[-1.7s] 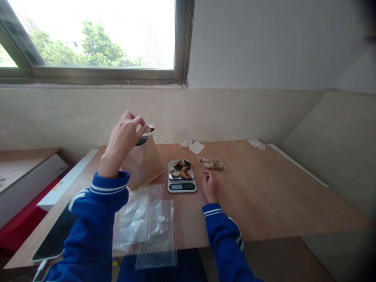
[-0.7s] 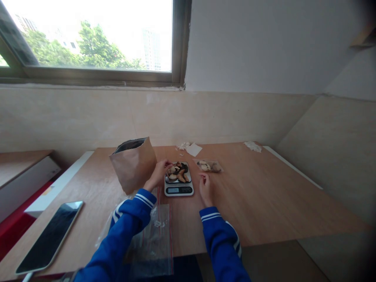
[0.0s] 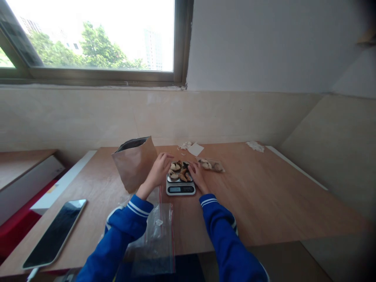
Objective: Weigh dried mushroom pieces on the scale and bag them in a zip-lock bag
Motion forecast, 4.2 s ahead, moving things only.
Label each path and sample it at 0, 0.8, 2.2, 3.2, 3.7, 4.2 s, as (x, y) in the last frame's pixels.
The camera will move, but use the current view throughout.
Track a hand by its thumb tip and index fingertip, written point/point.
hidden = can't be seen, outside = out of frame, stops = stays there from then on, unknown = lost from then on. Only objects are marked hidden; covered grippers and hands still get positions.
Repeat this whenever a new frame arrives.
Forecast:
brown paper pouch: (136, 163) (139, 165) (141, 167) (143, 168) (141, 167) (139, 167)
large dark dried mushroom piece: (186, 165) (202, 169) (201, 175) (202, 177) (202, 177) hidden
left hand: (170, 162)/(174, 159) (144, 151)/(142, 149) (136, 149)/(134, 155) (142, 160)/(139, 160) unknown
right hand: (190, 166)/(188, 162) (203, 169)/(202, 167) (202, 174)/(200, 173) (204, 175)/(202, 172) (203, 173)/(201, 169) (178, 160)/(180, 161)

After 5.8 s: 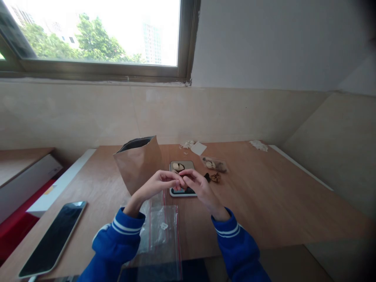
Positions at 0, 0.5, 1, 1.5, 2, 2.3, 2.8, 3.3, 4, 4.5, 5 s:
clear zip-lock bag with red seal: (160, 240) (160, 240) (160, 240) (160, 240) (160, 240) (160, 240) (161, 236) (162, 228) (173, 208) (180, 184) (166, 192)
dark-capped dried mushroom piece: (184, 183) (192, 164) (186, 166) stops
left hand: (182, 183)/(184, 187) (173, 197)/(178, 199) (169, 198)/(172, 202) (169, 197)/(171, 201) (169, 197)/(171, 201) (169, 197)/(171, 201) (169, 200)/(169, 203) (183, 227)/(176, 238) (185, 211)/(188, 212) (162, 187)/(163, 201) (162, 185)/(162, 197)
right hand: (185, 179)/(180, 176) (193, 161)/(196, 160) (187, 165)/(186, 165) (196, 163)/(193, 163) (187, 181)/(186, 174) (201, 176)/(198, 173) (206, 179)/(201, 179) (207, 179)/(203, 180) (185, 214)/(180, 211) (198, 190)/(196, 195) (187, 180)/(185, 174)

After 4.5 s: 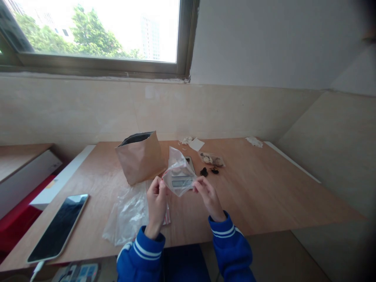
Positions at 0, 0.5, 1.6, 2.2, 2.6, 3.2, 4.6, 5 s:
clear zip-lock bag with red seal: (179, 175) (166, 183) (170, 184) (169, 183) (169, 184) (172, 191) (168, 187) (168, 187)
dark-edged dried mushroom slice: (176, 161) (176, 161) (176, 161) (176, 161) (176, 161) (174, 169) (165, 178) (166, 178)
tan dried mushroom piece: (186, 170) (187, 171) (173, 198) (172, 198) (172, 200) hidden hidden hidden
right hand: (196, 181)/(194, 186) (185, 173)/(184, 168) (184, 168)/(179, 169) (175, 172)/(173, 171) (184, 165)/(186, 162) (170, 168)/(167, 167) (180, 159)/(176, 157) (184, 164)/(183, 161)

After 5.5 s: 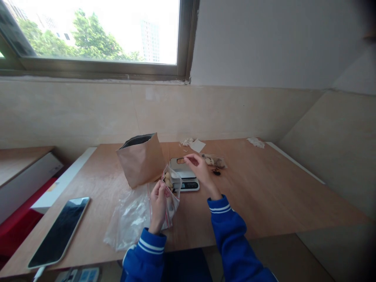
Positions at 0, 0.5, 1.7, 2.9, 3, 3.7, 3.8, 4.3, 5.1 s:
clear zip-lock bag with red seal: (171, 189) (171, 188) (179, 191) (184, 194) stops
left hand: (164, 183)/(164, 194) (164, 184)/(165, 194) (165, 182)/(166, 179) (168, 181)/(170, 183) stops
right hand: (186, 159)/(184, 160) (184, 168)/(180, 171) (190, 183)/(181, 181) (202, 181)/(199, 182) (202, 181)/(199, 182) (203, 182)/(201, 181) (203, 181)/(201, 181) (204, 181)/(202, 182) (201, 182)/(199, 182)

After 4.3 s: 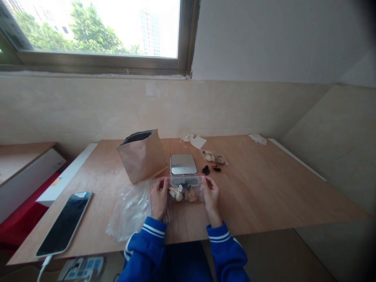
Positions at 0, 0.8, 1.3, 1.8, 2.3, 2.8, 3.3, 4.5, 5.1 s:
left hand: (167, 179)/(168, 180) (170, 180)/(171, 180) (171, 180)/(171, 181) (173, 181)/(173, 182) (173, 181)/(174, 181) (173, 181)/(174, 181) (173, 181)/(175, 180) (176, 182)/(176, 182) (177, 183)/(177, 182)
right hand: (204, 177)/(202, 177) (201, 178)/(199, 177) (201, 178)/(199, 178) (197, 180)/(195, 179) (197, 180)/(196, 179) (198, 180)/(196, 179) (199, 179)/(197, 178) (195, 181)/(194, 180) (195, 181)/(194, 180)

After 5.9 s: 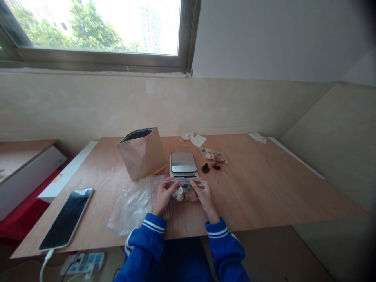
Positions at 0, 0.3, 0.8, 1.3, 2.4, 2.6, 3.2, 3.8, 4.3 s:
clear zip-lock bag with red seal: (185, 190) (185, 191) (185, 192) (185, 192) (184, 191) (184, 191) (184, 191) (211, 158) (216, 157)
tan dried mushroom piece: hidden hidden hidden hidden hidden hidden (191, 198) (221, 165) hidden
left hand: (178, 182)/(179, 182) (178, 182)/(178, 183) (181, 184)/(182, 184) (181, 184)/(181, 185) (182, 183)/(183, 183) (179, 181)/(181, 183) (170, 176)/(176, 183) (164, 175)/(175, 184) (166, 175)/(176, 184)
right hand: (191, 181)/(190, 180) (191, 181)/(190, 181) (188, 182)/(188, 183) (188, 183)/(187, 185) (186, 182)/(185, 183) (189, 179)/(188, 180) (202, 177)/(194, 180) (231, 143)/(224, 150) (217, 151)/(227, 144)

